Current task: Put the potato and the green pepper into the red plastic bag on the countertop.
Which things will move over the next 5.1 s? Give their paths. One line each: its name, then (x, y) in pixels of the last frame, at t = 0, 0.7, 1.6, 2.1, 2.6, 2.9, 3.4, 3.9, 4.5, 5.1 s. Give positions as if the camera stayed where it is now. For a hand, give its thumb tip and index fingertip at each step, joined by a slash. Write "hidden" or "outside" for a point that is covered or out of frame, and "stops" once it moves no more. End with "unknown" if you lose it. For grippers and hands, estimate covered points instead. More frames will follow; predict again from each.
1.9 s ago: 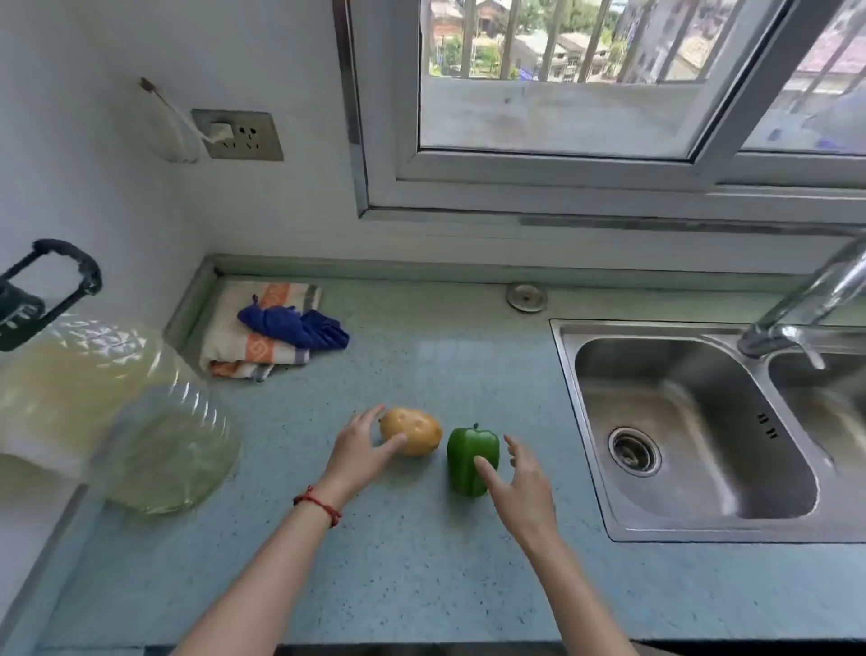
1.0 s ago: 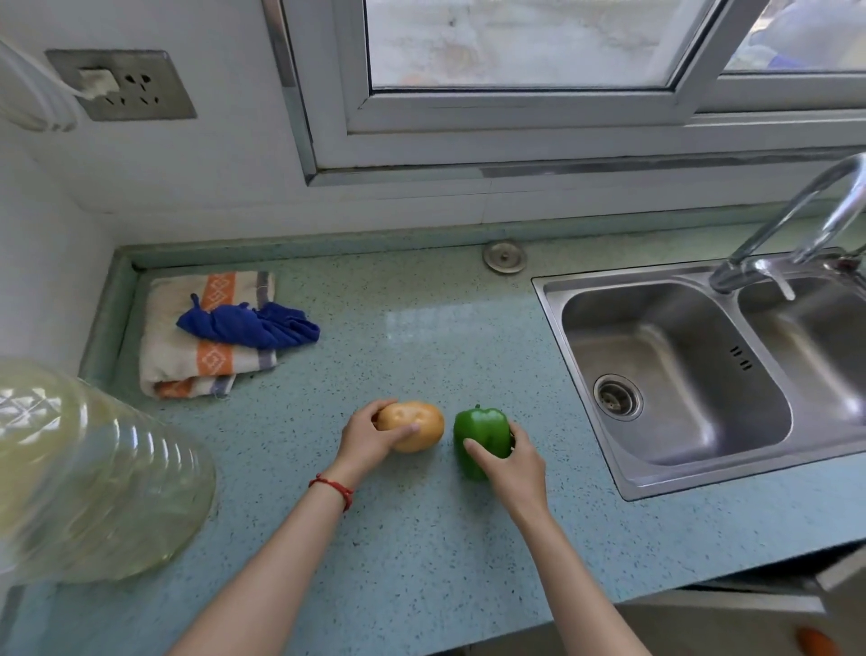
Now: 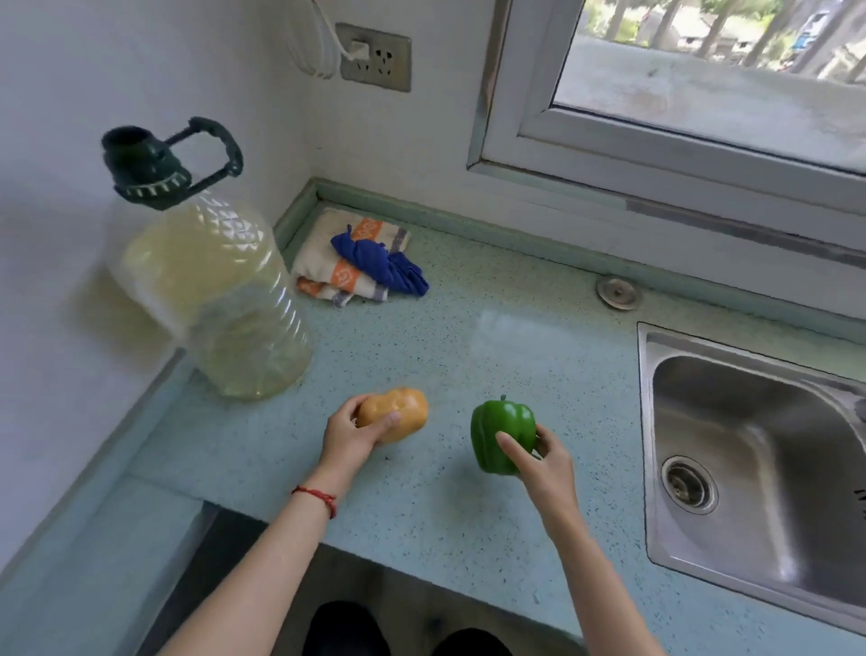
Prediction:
yellow-brown potato: (394, 414) outside hidden hidden hidden hidden hidden hidden hidden hidden
green bell pepper: (502, 434) (335, 583) outside hidden hidden hidden hidden hidden hidden hidden
left hand: (400, 414)/(379, 398) outside unknown
right hand: (495, 434)/(515, 418) (334, 601)/(330, 556) outside unknown

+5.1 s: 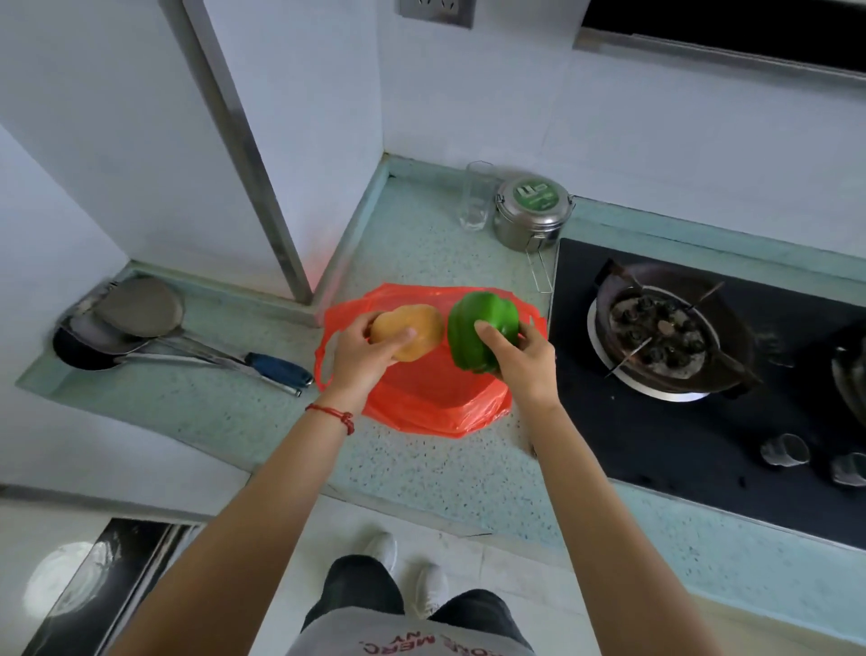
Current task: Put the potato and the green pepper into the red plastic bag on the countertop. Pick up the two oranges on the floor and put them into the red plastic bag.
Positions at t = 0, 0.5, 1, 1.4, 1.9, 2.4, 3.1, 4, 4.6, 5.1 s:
yellow-brown potato: (406, 331) (409, 349) (406, 353) (406, 351) (406, 351) (406, 351) hidden hidden hidden hidden
green bell pepper: (482, 330) (467, 356) (462, 359) (462, 360) (462, 360) (462, 360) hidden hidden hidden hidden
left hand: (412, 327)/(389, 311) (417, 342)/(398, 331) (412, 338)/(394, 316) (426, 337)/(425, 316) (524, 441)/(527, 407) outside/(700, 643) outside unknown
right hand: (472, 319)/(486, 321) (455, 341)/(476, 353) (464, 340)/(492, 342) (475, 347)/(499, 330) (586, 484)/(627, 470) outside outside unknown

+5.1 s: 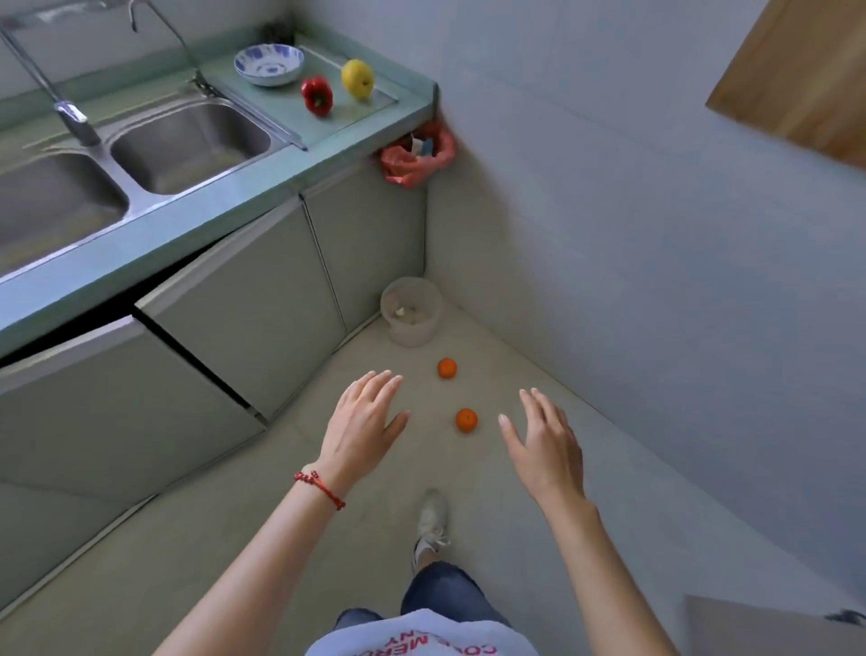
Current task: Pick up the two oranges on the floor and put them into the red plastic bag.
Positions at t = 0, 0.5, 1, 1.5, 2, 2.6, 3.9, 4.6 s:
orange: (447, 368) (447, 368) (447, 368) (447, 368) (447, 368) (447, 368) (454, 316) (540, 310)
orange: (465, 421) (465, 421) (465, 421) (465, 421) (465, 421) (463, 417) (502, 354) (577, 371)
left hand: (407, 412)/(392, 391) (435, 309)/(430, 287) (445, 273)/(443, 270) (450, 322)/(447, 317) (446, 364)/(446, 354) (448, 375)/(449, 357) (458, 325)/(459, 301) (542, 323)/(550, 291)
right hand: (504, 416)/(524, 389) (505, 324)/(524, 312) (498, 314)/(518, 313) (485, 351)/(495, 359) (469, 392)/(478, 394) (453, 418)/(469, 408) (486, 350)/(516, 342) (557, 357)/(605, 362)

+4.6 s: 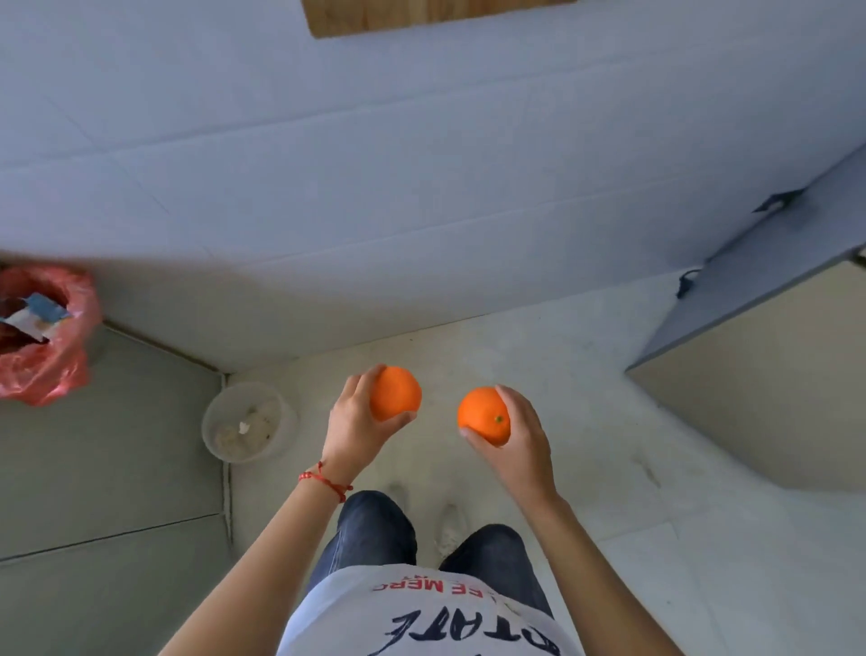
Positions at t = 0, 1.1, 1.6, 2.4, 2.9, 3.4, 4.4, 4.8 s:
orange: (394, 392) outside outside outside outside outside hidden hidden
orange: (486, 415) outside outside outside outside outside hidden hidden
left hand: (413, 410)/(382, 363) outside outside outside outside outside unknown
right hand: (461, 430)/(497, 382) outside outside outside outside outside unknown

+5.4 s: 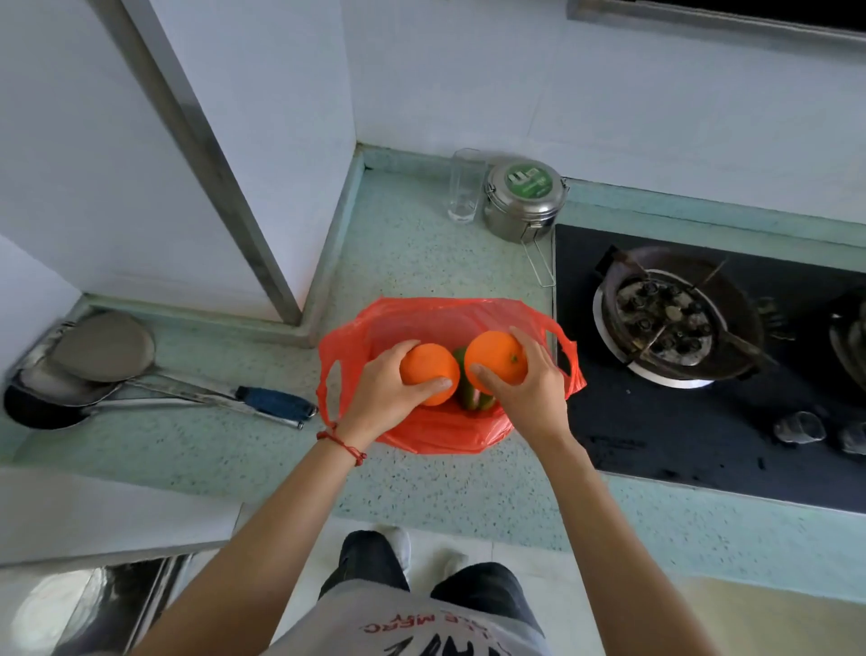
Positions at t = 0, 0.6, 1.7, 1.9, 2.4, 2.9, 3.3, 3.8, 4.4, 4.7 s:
orange: (429, 373) (428, 382) (414, 381) (405, 381) (409, 397) stops
orange: (495, 361) (508, 367) (505, 366) (496, 367) (495, 359) (435, 349) (421, 351) (427, 354) stops
left hand: (449, 379)/(422, 339) (454, 379)/(430, 350) (427, 372)/(405, 358) (418, 371)/(400, 359) (412, 354)/(394, 339) (379, 344)/(375, 335) (376, 348)/(373, 338) (382, 344)/(378, 333) (454, 364)/(448, 343) (555, 447)/(552, 412)
right hand: (473, 365)/(511, 322) (488, 368)/(521, 329) (487, 363)/(518, 326) (480, 364)/(509, 328) (481, 352)/(507, 322) (418, 346)/(441, 315) (404, 342)/(435, 318) (427, 342)/(453, 317) (512, 393)/(534, 365) (622, 495)/(654, 462)

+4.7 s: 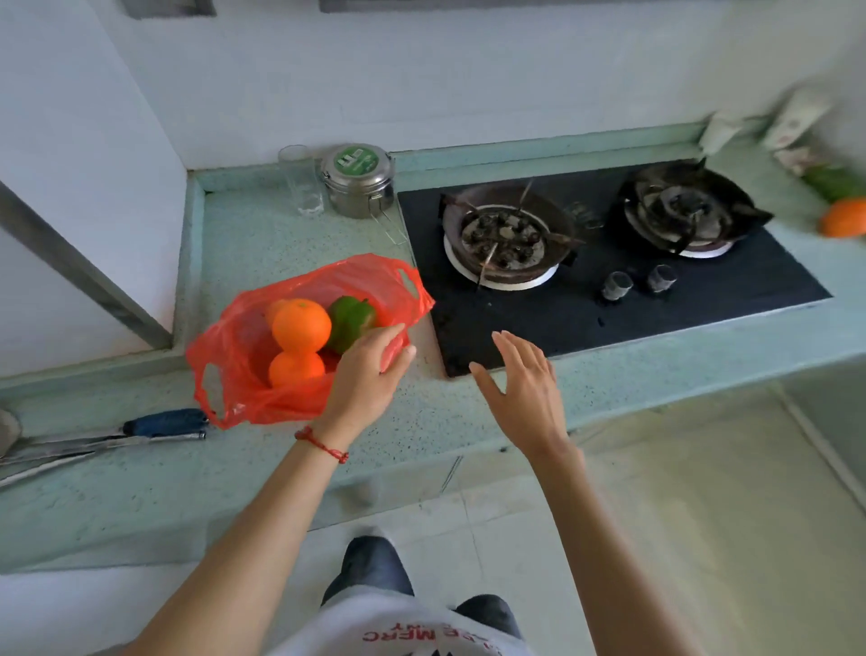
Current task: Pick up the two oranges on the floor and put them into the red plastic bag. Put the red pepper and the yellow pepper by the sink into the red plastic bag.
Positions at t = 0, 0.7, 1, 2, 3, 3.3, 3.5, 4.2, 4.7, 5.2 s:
left hand: (411, 346)/(405, 324) (735, 481)/(722, 439) (835, 553)/(823, 504) outside outside outside unknown
right hand: (473, 363)/(495, 333) (847, 585)/(863, 584) outside outside unknown

